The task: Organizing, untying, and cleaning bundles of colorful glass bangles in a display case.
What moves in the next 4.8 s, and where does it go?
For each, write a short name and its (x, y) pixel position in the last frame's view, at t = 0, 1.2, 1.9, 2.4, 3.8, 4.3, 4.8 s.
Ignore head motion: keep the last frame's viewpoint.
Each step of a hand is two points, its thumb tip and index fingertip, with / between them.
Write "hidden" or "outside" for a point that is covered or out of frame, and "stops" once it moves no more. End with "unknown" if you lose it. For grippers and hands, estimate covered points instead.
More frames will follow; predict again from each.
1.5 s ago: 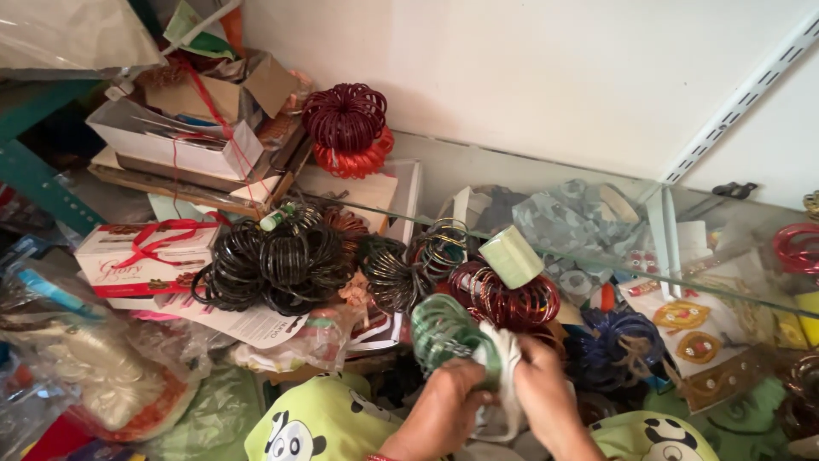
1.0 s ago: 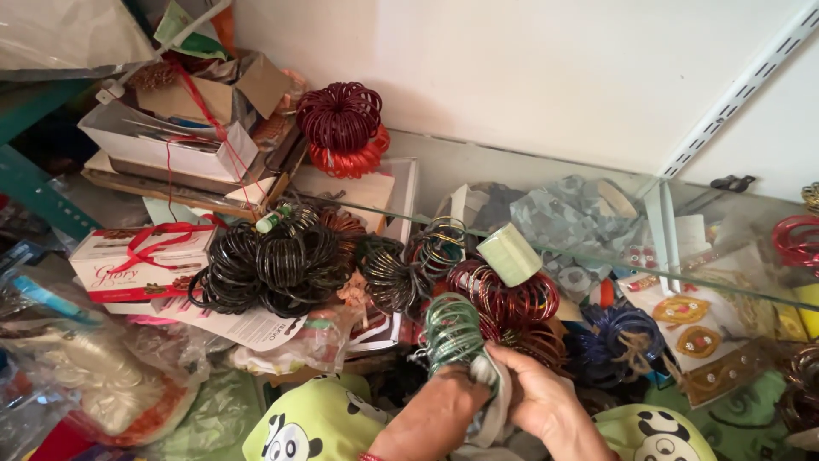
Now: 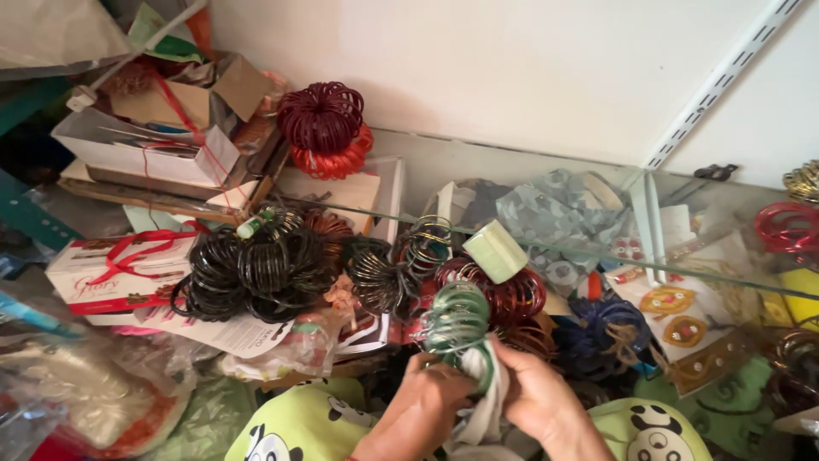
bundle of green glass bangles: (457, 328) (428, 339) (435, 355) (406, 376) (520, 382) (530, 396) (537, 399)
white cleaning cloth: (484, 403) (473, 405) (497, 434) (640, 314) (589, 296) stops
left hand: (456, 400)/(478, 392) (442, 348)/(450, 364) (455, 368)/(462, 379) (402, 370)/(415, 368) (497, 402)/(494, 417) (468, 369)/(463, 404) (496, 345)/(502, 351)
right hand: (495, 336)/(477, 342) (482, 353)/(476, 336) (495, 372)/(485, 348) outside (621, 388)/(577, 340) (576, 415)/(576, 377) (577, 385)/(594, 361)

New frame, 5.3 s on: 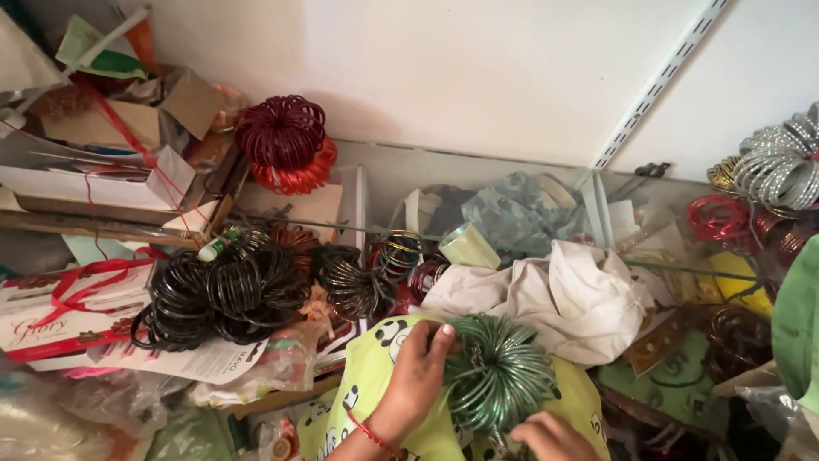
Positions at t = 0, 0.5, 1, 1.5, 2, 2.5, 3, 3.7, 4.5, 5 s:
bundle of green glass bangles: (496, 374) (493, 357) (482, 350) (499, 370) (513, 359) (505, 372) (494, 383) (498, 398) stops
black-and-white twisted string: hidden (544, 413) (524, 395) (573, 386) (607, 406) hidden hidden hidden hidden hidden
left hand: (447, 328)/(451, 336) (517, 453)/(524, 383) (502, 401)/(505, 361) (496, 382)/(491, 329) (476, 391)/(489, 346) (489, 380)/(484, 337) (445, 374)/(452, 350) (466, 383)/(467, 364) (485, 433)/(485, 361) (481, 433)/(490, 381)
right hand: (521, 452)/(517, 437) (561, 391)/(541, 394) (564, 378)/(535, 372) (651, 388)/(631, 370) (702, 425)/(693, 407) (538, 426)/(533, 403) (532, 411)/(521, 396) (521, 403)/(526, 390) (516, 393)/(516, 383) (528, 393)/(518, 385)

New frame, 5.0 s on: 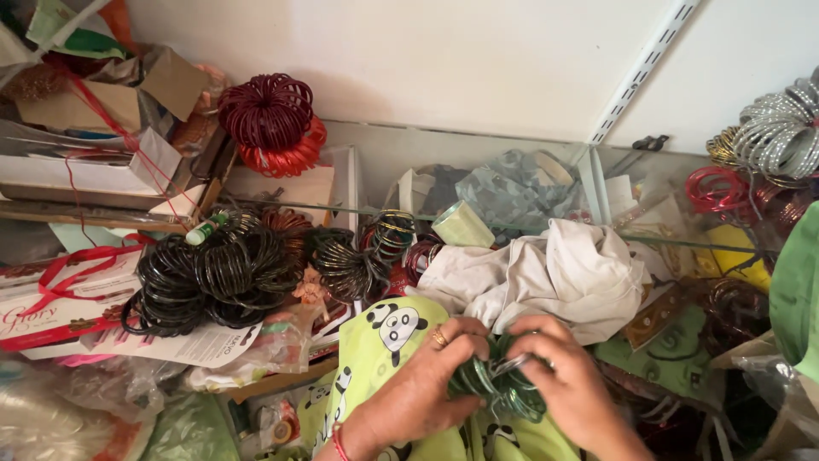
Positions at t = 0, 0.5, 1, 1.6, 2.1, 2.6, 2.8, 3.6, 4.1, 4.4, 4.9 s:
bundle of green glass bangles: (499, 378) (512, 374) (507, 372) (481, 360) (480, 366) (460, 360) (470, 367) (480, 352) (484, 360) (512, 363) (490, 379)
black-and-white twisted string: hidden hidden hidden hidden hidden (514, 369) (513, 364) (529, 331) (510, 380) (574, 327) (505, 319)
left hand: (478, 410)/(485, 358) (476, 399)/(500, 354) (495, 391)/(513, 330) (466, 337)/(451, 298) (465, 349)/(456, 302) (426, 360)/(426, 304) (460, 348)/(459, 311) (446, 387)/(439, 363) (479, 400)/(457, 361) (483, 416)/(472, 396) (450, 383)/(461, 380)
right hand: (524, 369)/(514, 362) (567, 344)/(557, 326) (519, 365)/(513, 350) (532, 336)/(512, 324) (514, 356)/(507, 335) (537, 345)/(522, 334) (514, 361)/(508, 341) (542, 305)/(534, 318) (522, 337)/(527, 329) (609, 292)/(605, 298) (531, 335)/(517, 325)

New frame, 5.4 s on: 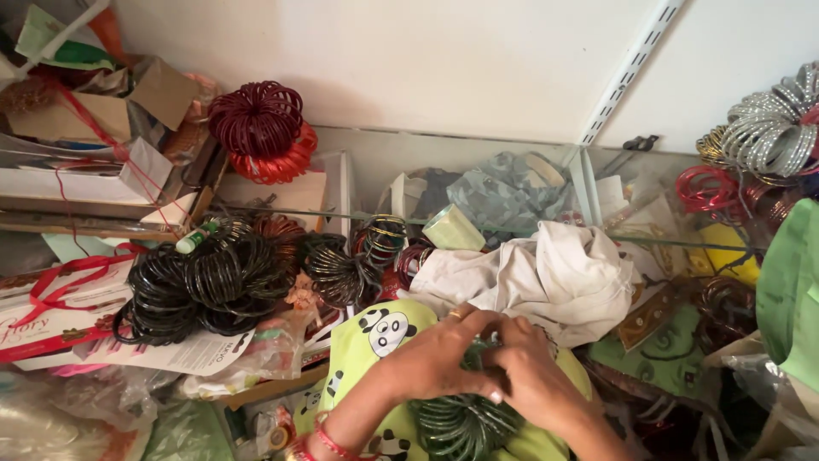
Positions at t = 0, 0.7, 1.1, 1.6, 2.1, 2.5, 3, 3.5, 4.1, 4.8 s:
bundle of green glass bangles: (468, 410) (473, 403) (479, 403) (474, 409) (487, 407) (497, 399) (480, 400) (474, 392) (481, 415) (479, 426)
black-and-white twisted string: (504, 336) (511, 352) (517, 351) (513, 355) (509, 359) (522, 353) (507, 357) (512, 337) (556, 381) (505, 393)
left hand: (498, 402)/(500, 320) (452, 414)/(453, 391) (455, 426)/(454, 404) (454, 426)/(455, 406) (474, 398)/(463, 388) (472, 381)/(478, 357) (461, 382)/(467, 367) (438, 390)/(453, 368) (489, 446)/(483, 438) (467, 374)/(464, 380)
right hand: (486, 386)/(486, 366) (597, 324)/(597, 312) (548, 316)/(537, 306) (504, 390)/(502, 378) (502, 386)/(507, 386) (550, 349)/(548, 339) (519, 359)/(520, 353) (508, 376)/(500, 359) (520, 454)/(519, 442) (511, 430)/(510, 394)

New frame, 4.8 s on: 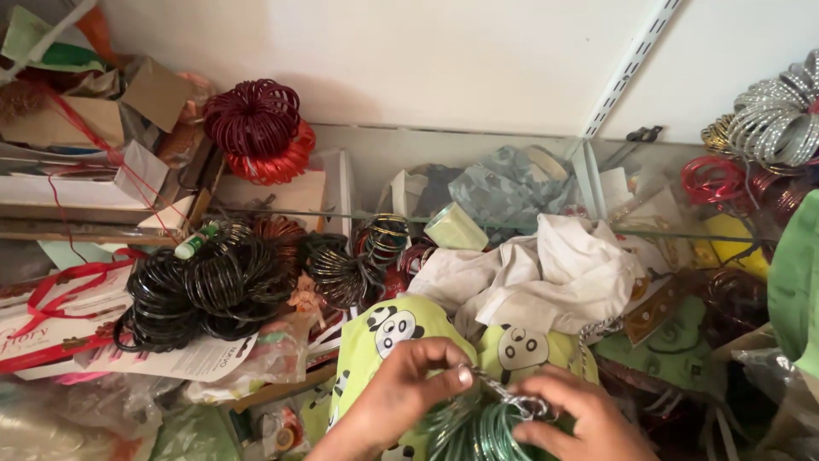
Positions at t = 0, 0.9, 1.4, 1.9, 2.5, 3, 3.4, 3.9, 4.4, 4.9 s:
bundle of green glass bangles: (484, 429) (487, 372) (476, 394) (491, 415) (482, 402) (487, 410) (493, 409) (485, 435) (458, 438) (479, 416)
white cleaning cloth: (532, 275) (532, 275) (532, 275) (532, 275) (532, 275) (526, 282) (515, 296) (489, 302) (485, 301) (492, 296)
black-and-white twisted string: (509, 397) (481, 324) (477, 366) (490, 344) (535, 402) (547, 414) (547, 414) hidden hidden hidden
left hand: (471, 379)/(468, 384) (395, 309)/(414, 302) (396, 320)/(426, 298) (469, 386)/(473, 368) (398, 299)/(392, 299) (424, 420)/(407, 362) (422, 409)/(414, 353) (454, 415)/(438, 352) (454, 391)/(432, 361) (442, 390)/(423, 363)
right hand: (517, 433)/(514, 396) (572, 343)/(562, 331) (534, 434)/(531, 428) (537, 339)/(523, 350) (568, 313)/(563, 303) (609, 264)/(645, 246) (584, 246)/(583, 238) (465, 388)/(458, 381) (435, 394)/(440, 387) (449, 347)/(450, 346)

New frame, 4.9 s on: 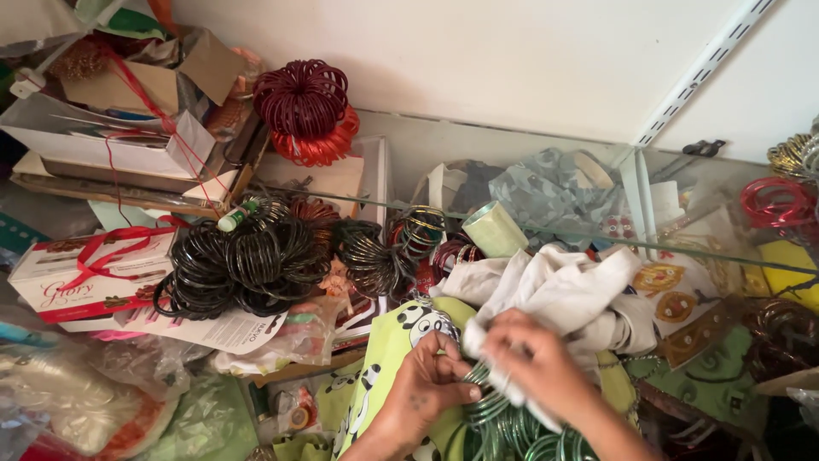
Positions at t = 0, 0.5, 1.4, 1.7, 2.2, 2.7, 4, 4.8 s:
bundle of green glass bangles: (509, 423) (496, 429) (494, 434) (517, 416) (520, 419) (519, 415) (502, 428) (494, 433)
white cleaning cloth: (553, 305) (550, 310) (547, 307) (541, 314) (632, 309) (553, 300) (549, 296) (548, 295)
left hand: (475, 392)/(458, 361) (477, 394)/(467, 348) (467, 403)/(462, 367) (467, 400)/(459, 366) (469, 403)/(461, 370) (470, 399)/(460, 367) (476, 393)/(469, 366) (486, 407)/(487, 391)
right hand: (488, 349)/(488, 348) (477, 357)/(481, 357) (475, 356)/(477, 350) (592, 274)/(582, 268) (682, 256)/(752, 201) (541, 269)/(545, 214) (486, 366)/(476, 352) (481, 347)/(477, 337)

